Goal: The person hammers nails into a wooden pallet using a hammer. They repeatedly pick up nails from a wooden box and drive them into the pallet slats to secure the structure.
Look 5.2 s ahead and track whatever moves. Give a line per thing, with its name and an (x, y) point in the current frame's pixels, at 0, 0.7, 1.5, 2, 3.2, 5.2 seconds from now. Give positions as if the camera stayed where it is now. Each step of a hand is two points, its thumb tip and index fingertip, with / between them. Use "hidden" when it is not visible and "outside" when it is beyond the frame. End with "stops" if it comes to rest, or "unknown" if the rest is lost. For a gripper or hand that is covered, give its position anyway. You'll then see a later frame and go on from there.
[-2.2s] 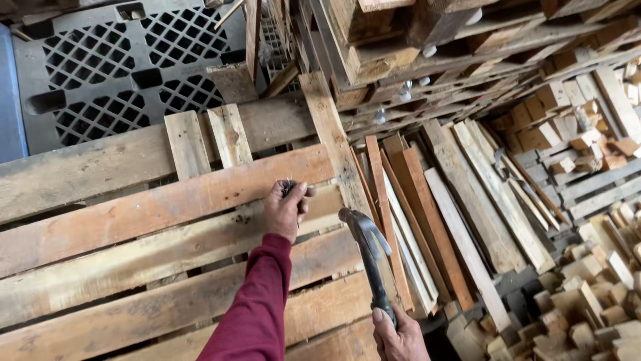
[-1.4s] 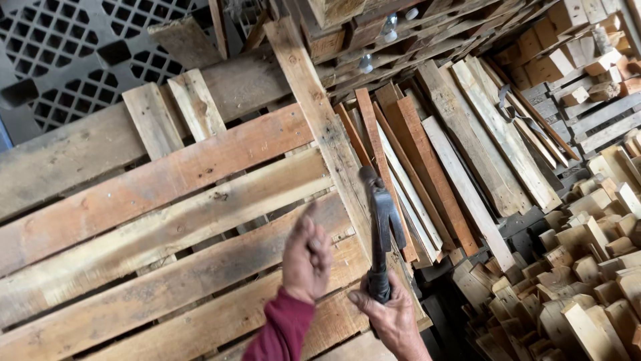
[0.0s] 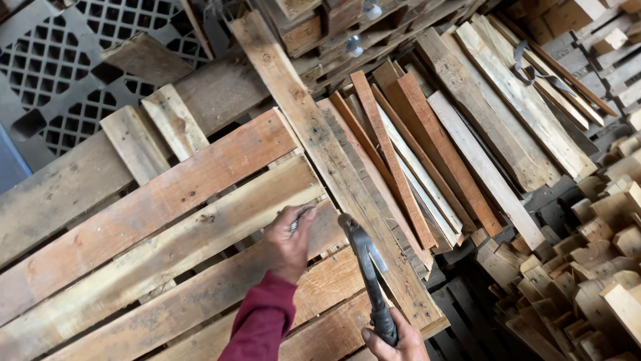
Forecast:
claw hammer with black grip: (369, 276) (370, 250) (399, 248) (362, 251) (415, 285) (376, 277)
bunch of metal nails: (296, 222) (308, 223) (245, 222) (252, 218) (311, 237) (254, 227)
left hand: (311, 214)/(312, 211) (320, 212)/(320, 198) (243, 199)/(250, 203) (250, 192)/(256, 185) (328, 224)/(328, 216) (262, 212)/(257, 202)
right hand: (362, 328)/(373, 317) (379, 303)/(381, 307) (386, 281)/(379, 284) (371, 285)/(377, 291) (401, 355)/(393, 340) (384, 317)/(387, 319)

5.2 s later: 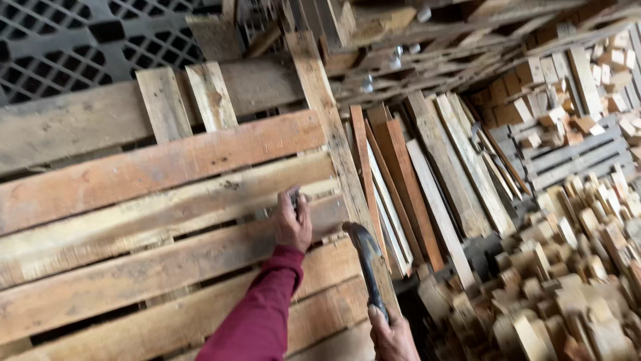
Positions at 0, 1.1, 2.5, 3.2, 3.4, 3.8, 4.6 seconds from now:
claw hammer with black grip: (368, 269) (371, 234) (462, 132) (520, 206) (378, 184) (363, 202) (375, 328)
bunch of metal nails: (295, 200) (298, 196) (265, 153) (262, 150) (263, 149) (266, 153) (331, 255)
left hand: (306, 188)/(302, 180) (295, 172)/(303, 177) (272, 139)/(269, 142) (269, 138)/(269, 145) (267, 130)/(266, 140) (276, 134)/(276, 141) (348, 250)/(344, 248)
right hand: (372, 300)/(371, 306) (372, 268)/(369, 272) (410, 210)/(407, 206) (454, 221)/(437, 204) (382, 226)/(382, 243) (371, 241)/(370, 248) outside

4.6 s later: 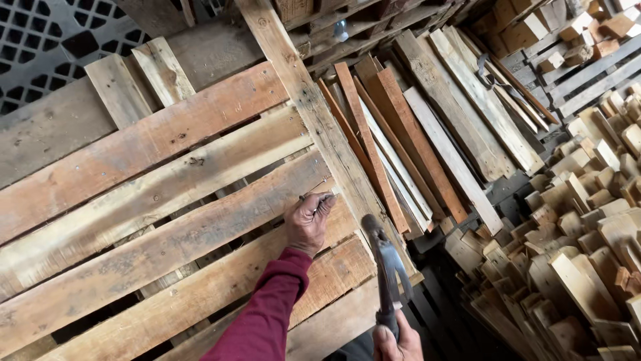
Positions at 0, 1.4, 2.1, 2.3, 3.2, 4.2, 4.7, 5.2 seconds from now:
claw hammer with black grip: (385, 276) (363, 281) (346, 276) (353, 292) outside outside (407, 267) (372, 292)
bunch of metal nails: (319, 205) hidden hidden hidden (293, 239) (277, 224) (274, 216) (303, 261)
left hand: (335, 196)/(331, 195) (331, 253)/(301, 206) (332, 250)/(302, 204) (333, 263)/(311, 211) (311, 230)/(296, 221) (286, 216)/(284, 209) (285, 207)/(286, 211) (314, 237)/(310, 241)
right hand: (375, 318)/(374, 314) (357, 318)/(353, 324) (344, 314)/(345, 326) (353, 336)/(350, 350) outside (492, 344)/(465, 307) (384, 302)/(380, 311) (357, 328)/(358, 328)

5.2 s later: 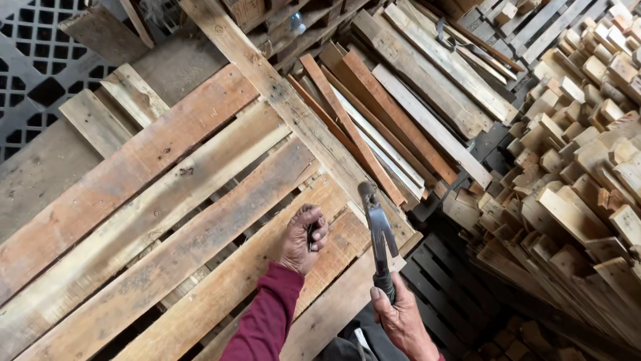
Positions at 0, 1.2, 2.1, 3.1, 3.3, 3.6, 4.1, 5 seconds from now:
claw hammer with black grip: (381, 251) (485, 209) (392, 209) (307, 168) stops
bunch of metal nails: (311, 235) (292, 198) (289, 190) hidden hidden hidden hidden (328, 261)
orange-brown rough-sawn plank: (312, 276) (312, 276) (312, 276) (237, 341) (244, 329) (242, 332) (238, 334) (232, 337)
left hand: (315, 210)/(313, 215) (298, 178)/(294, 178) (294, 174)/(291, 178) (278, 290)/(265, 283) (276, 283)/(266, 283) (279, 275)/(269, 275) (295, 277)/(297, 280) (317, 244)/(322, 230)
right hand: (373, 285)/(374, 287) (428, 242)/(420, 247) (395, 260)/(393, 269) (365, 234)/(366, 219) (366, 233)/(365, 221) (370, 226)/(368, 222) (368, 225)/(366, 218) (361, 271)/(355, 265)

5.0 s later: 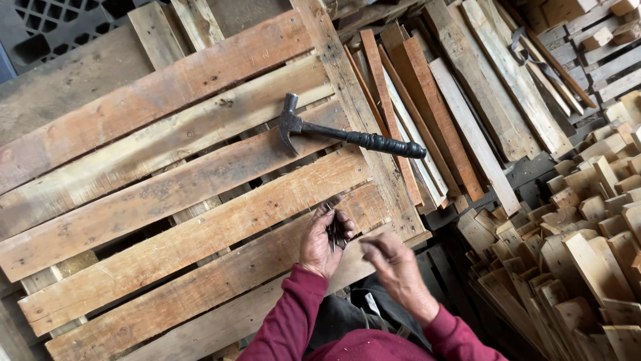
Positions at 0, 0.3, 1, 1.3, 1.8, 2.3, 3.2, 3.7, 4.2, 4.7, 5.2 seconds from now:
claw hammer with black grip: (340, 134) (340, 134) (340, 134) (340, 134) (340, 134) (334, 139) (418, 278) (401, 260) (378, 250) (386, 249) (373, 250)
bunch of metal nails: (335, 230) (338, 228) (343, 223) (345, 219) (358, 225) (334, 211) (358, 204) (338, 186) (330, 187) (330, 186) (332, 205)
left hand: (329, 210)/(338, 199) (320, 194)/(333, 206) (329, 196)/(346, 204) (328, 191)/(346, 204) (371, 233)/(375, 228) (347, 207)/(348, 207) (366, 200)/(369, 193) (346, 183)/(346, 173) (342, 180)/(341, 177) (340, 178)/(340, 170) (328, 180)/(343, 186)
right hand: (363, 249)/(359, 243) (342, 238)/(344, 235) (352, 235)/(352, 247) (355, 227)/(349, 234) (378, 223)/(379, 234) (358, 161)/(365, 151) (386, 307)/(381, 304) (380, 283)/(378, 289) (379, 267)/(377, 280) (381, 268)/(377, 277) (367, 281)/(362, 295)

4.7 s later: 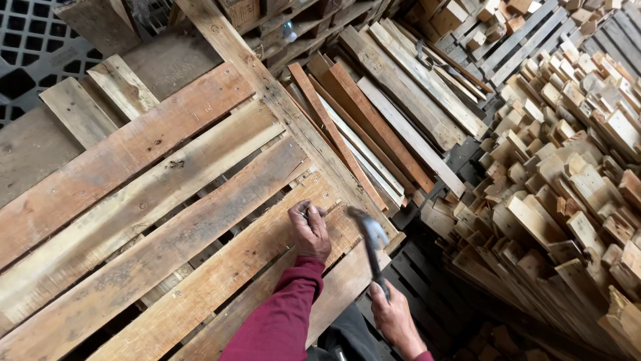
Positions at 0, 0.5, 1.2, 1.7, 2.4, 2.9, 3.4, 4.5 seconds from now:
claw hammer with black grip: (373, 256) (360, 261) (380, 282) (383, 285) (395, 278) (439, 258) (570, 284) (392, 314)
bunch of metal nails: (306, 213) (311, 230) (326, 250) (331, 246) (344, 236) (317, 234) (315, 234) (341, 245)
left hand: (313, 202)/(311, 195) (302, 207)/(317, 209) (322, 232)/(326, 231) (341, 224)/(340, 233) (356, 234)/(355, 227) (327, 219)/(324, 218) (325, 222)/(320, 225) (359, 244)/(357, 242)
right hand: (373, 275)/(371, 285) (363, 291)/(362, 307) (370, 319)/(366, 325) (375, 318)/(368, 324) (391, 314)/(385, 320) (418, 300)/(407, 312) (480, 310)/(457, 289) (379, 347)/(375, 345)

